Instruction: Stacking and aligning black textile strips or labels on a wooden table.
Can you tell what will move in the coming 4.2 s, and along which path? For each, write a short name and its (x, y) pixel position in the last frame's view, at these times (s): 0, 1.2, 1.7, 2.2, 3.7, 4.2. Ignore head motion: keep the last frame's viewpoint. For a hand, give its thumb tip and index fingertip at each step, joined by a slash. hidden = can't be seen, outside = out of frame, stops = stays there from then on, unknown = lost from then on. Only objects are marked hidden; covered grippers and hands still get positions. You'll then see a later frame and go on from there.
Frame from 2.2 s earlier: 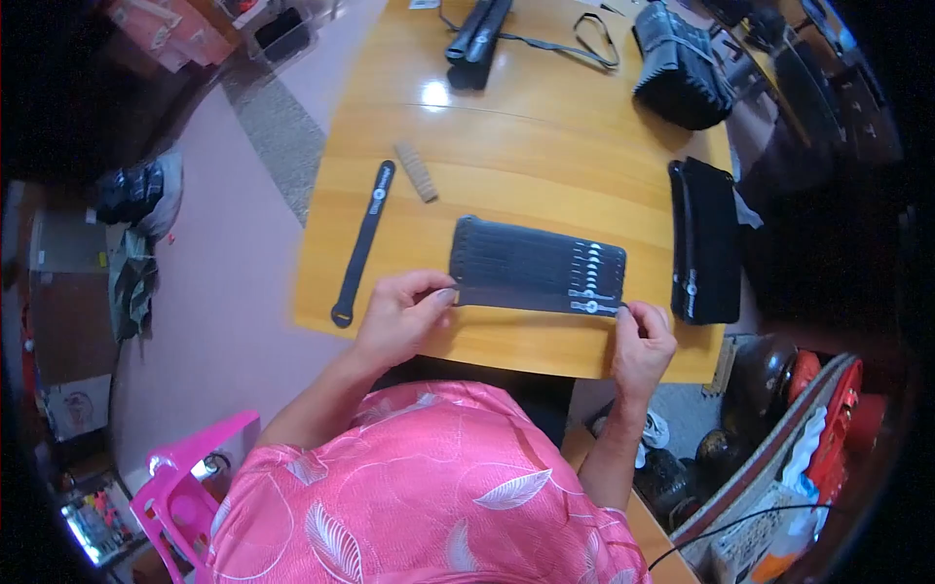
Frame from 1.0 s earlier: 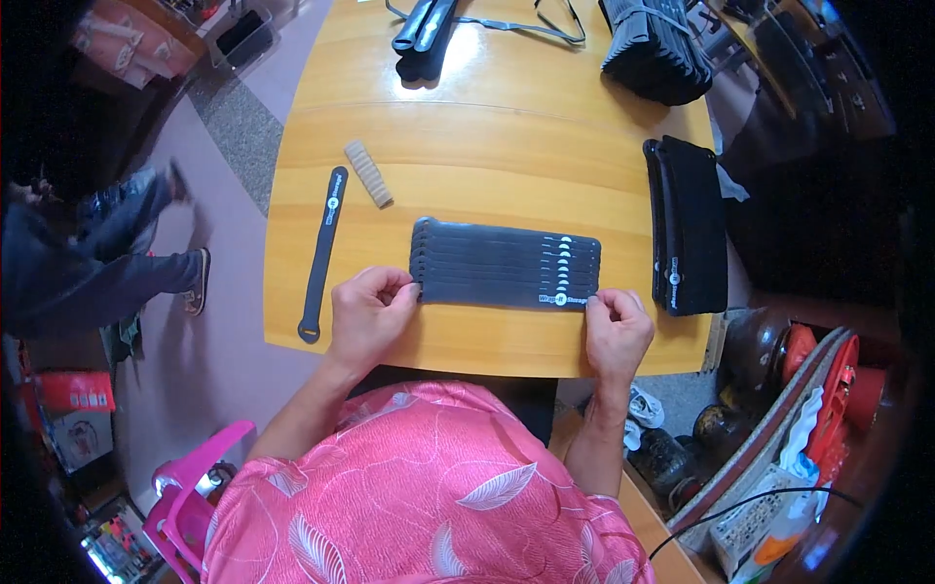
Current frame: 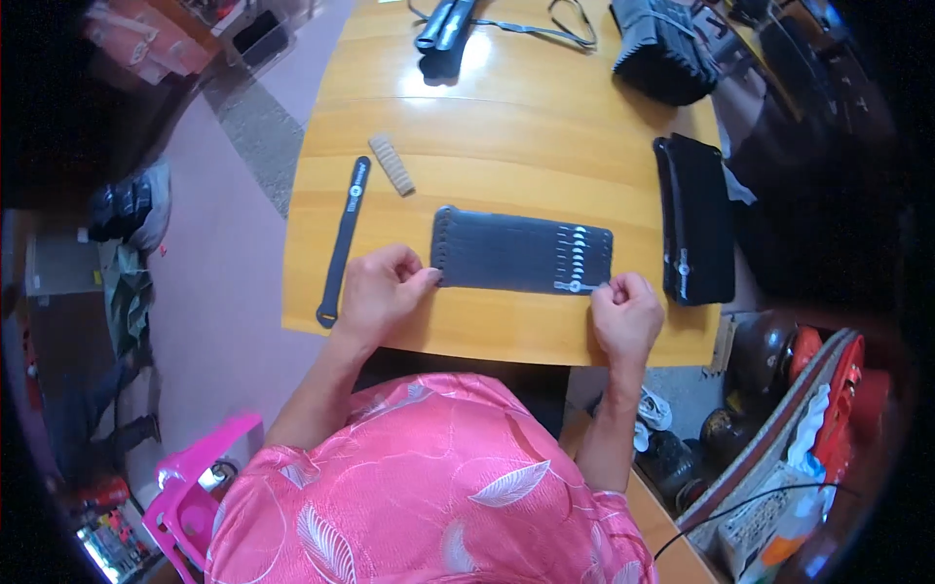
black strap with white logo: (343, 241) (343, 241) (357, 233) (451, 328) (526, 290) (523, 289)
left hand: (433, 276)/(417, 276) (424, 301)/(422, 271) (347, 268)/(339, 266) (397, 333)/(402, 323) (436, 281)/(436, 276) (433, 281)/(431, 277)
right hand: (613, 290)/(618, 297) (555, 275)/(593, 225) (551, 297)/(585, 240) (530, 336)/(529, 326) (612, 296)/(612, 289) (607, 294)/(611, 287)

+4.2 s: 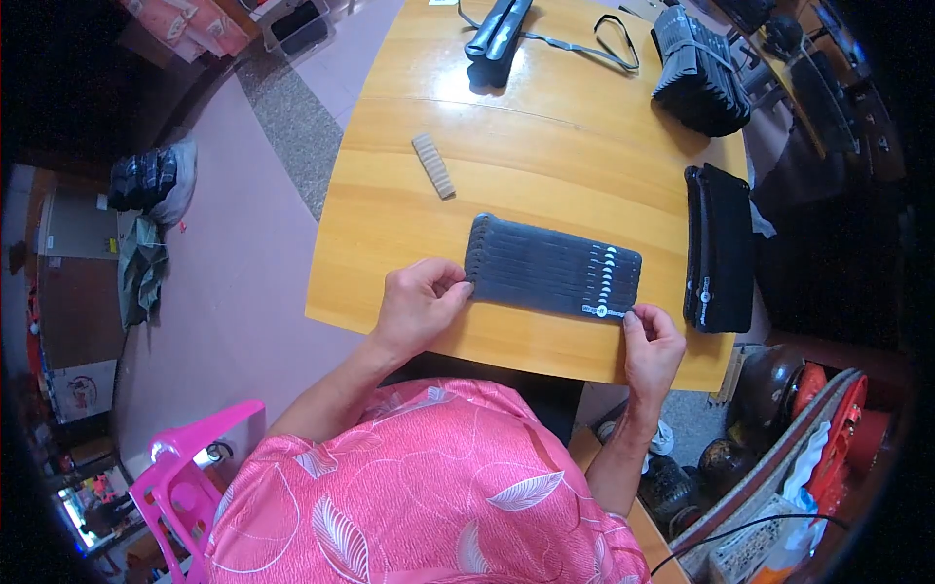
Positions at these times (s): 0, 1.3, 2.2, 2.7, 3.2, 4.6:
left hand: (464, 286)/(462, 281) (464, 288)/(452, 284) (548, 286)/(541, 209) (548, 290)/(550, 235) (563, 304)/(571, 241) (487, 265)/(483, 229)
right hand: (630, 314)/(634, 309) (630, 314)/(637, 313) (525, 263)/(538, 220) (562, 279)/(581, 230) (567, 280)/(580, 235) (639, 253)/(650, 262)

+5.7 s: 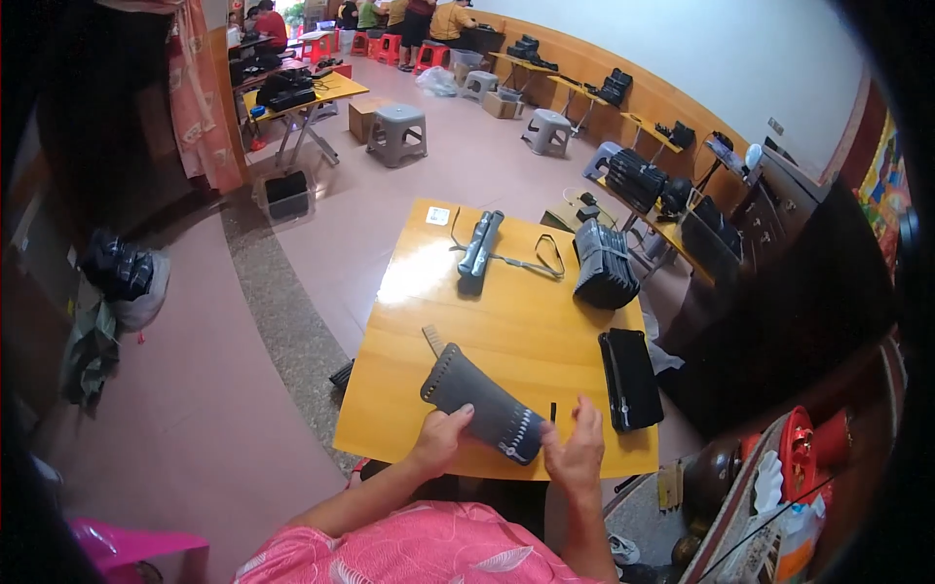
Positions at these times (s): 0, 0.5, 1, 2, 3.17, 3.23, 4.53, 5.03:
sheet of overlapped black straps: (484, 404) (495, 421) (642, 365) (635, 371) stops
small bundle of black straps: (475, 242) (475, 242) (475, 242) (475, 242) (482, 232) (483, 229) (465, 168) (439, 283)
left hand: (470, 407)/(491, 411) (495, 436)/(509, 427) (476, 443)/(472, 417) (485, 420)/(486, 397) (473, 250)/(464, 246) (474, 249)/(465, 245) (439, 214)/(437, 220) (449, 379)/(455, 368)
right hand: (549, 424)/(577, 408) (498, 476)/(526, 411) (626, 391)/(664, 366) (615, 387)/(659, 356) (528, 425)/(543, 407) (528, 425)/(543, 407) (490, 265)/(484, 259) (506, 308)/(494, 309)

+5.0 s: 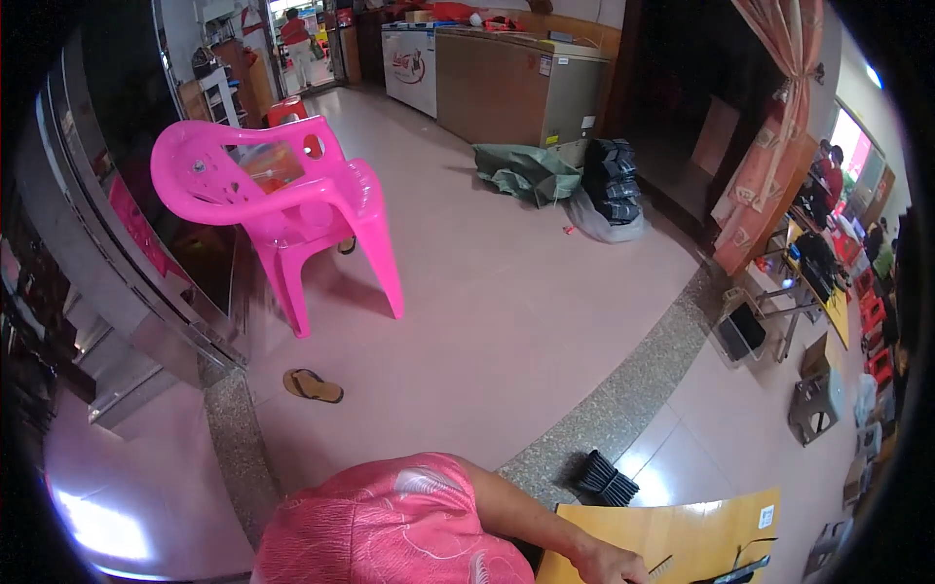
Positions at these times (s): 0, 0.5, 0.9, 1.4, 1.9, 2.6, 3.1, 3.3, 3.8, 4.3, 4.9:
small bundle of black straps: (721, 568) (600, 571) (599, 570) (599, 569) outside outside outside outside outside outside outside

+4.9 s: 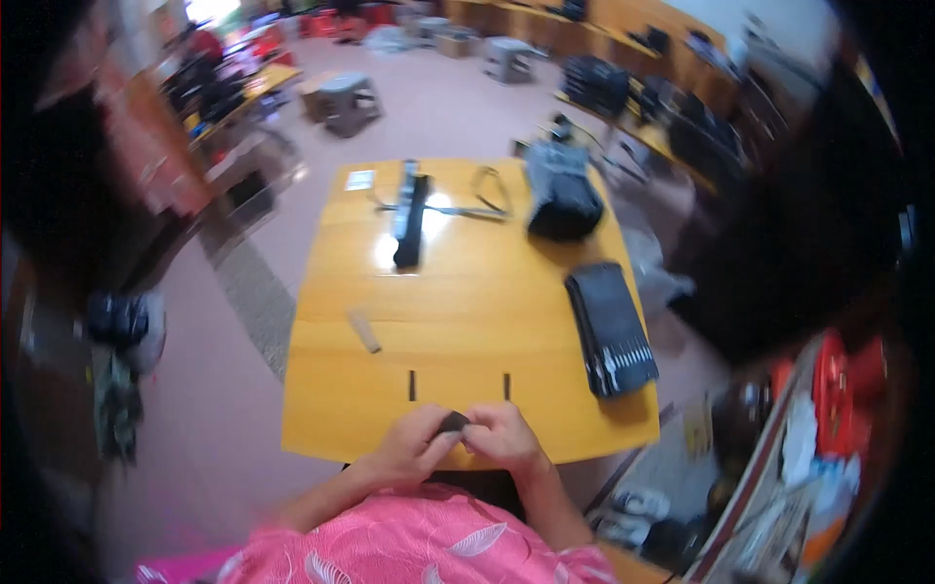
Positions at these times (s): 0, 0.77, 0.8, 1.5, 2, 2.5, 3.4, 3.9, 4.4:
small bundle of black straps: (453, 423) (278, 401) (284, 403) (373, 417) (391, 441) (386, 450) (278, 378) (256, 358) (258, 388)
black strap with slotted head: hidden (522, 307) (518, 301) (510, 290) stops
black strap with slotted head: hidden hidden hidden hidden hidden (392, 434) (373, 442) (336, 420) (473, 289)
left hand: (454, 445)/(455, 435) (232, 350)/(245, 344) (243, 352)/(255, 346) (382, 430)/(386, 420) (399, 457)/(398, 445) (395, 426)/(407, 426) (233, 344)/(243, 341) (207, 330)/(216, 326) (209, 347)/(219, 342)
right hand: (459, 429)/(458, 438) (559, 355)/(551, 352) (554, 351)/(547, 347) (416, 424)/(417, 416) (410, 447)/(409, 443) (419, 434)/(421, 444) (466, 462)/(479, 476) (440, 450)/(458, 461) (509, 337)/(499, 346)

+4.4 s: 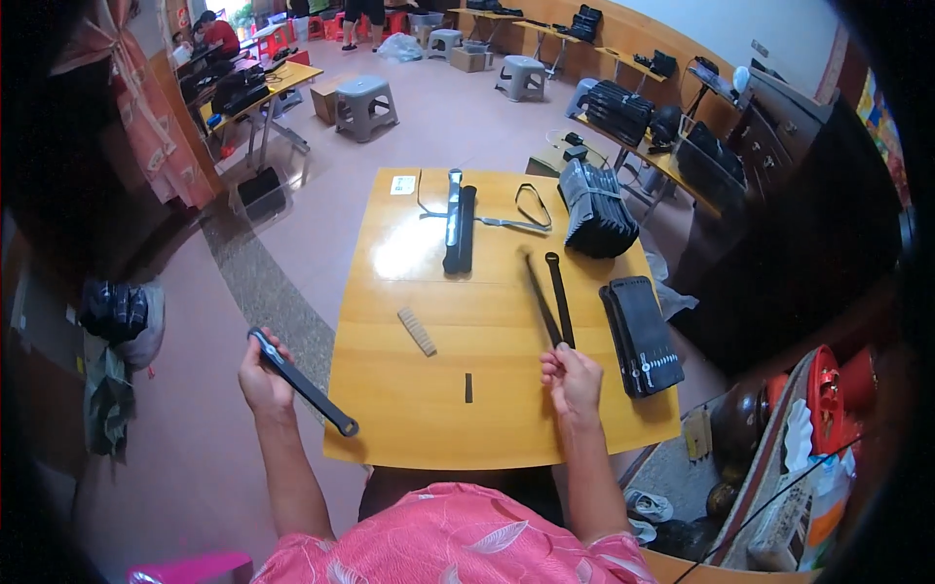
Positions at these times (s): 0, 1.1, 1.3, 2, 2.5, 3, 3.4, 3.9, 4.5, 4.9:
small bundle of black straps: (302, 384) (471, 433) (471, 436) (481, 454) (475, 441) (256, 379) (311, 413) (382, 428) (452, 439) (462, 444)
black strap with slotted head: hidden hidden hidden hidden hidden (569, 421) (521, 298) (504, 297) stops
left hand: (251, 338)/(263, 333) (479, 446)/(483, 433) (480, 448)/(484, 436) (488, 466)/(489, 454) (482, 450)/(485, 437) (219, 349)/(228, 350) (266, 360)/(278, 355) (384, 394)/(390, 382) (468, 455)/(467, 441) (474, 457)/(472, 444)
right hand: (565, 345)/(555, 352) (493, 433)/(487, 430) (491, 438)/(486, 431) (496, 452)/(496, 460) (489, 445)/(484, 458) (649, 430)/(632, 428) (543, 341)/(537, 338) (528, 348)/(510, 356) (472, 441)/(469, 447) (479, 444)/(472, 446)

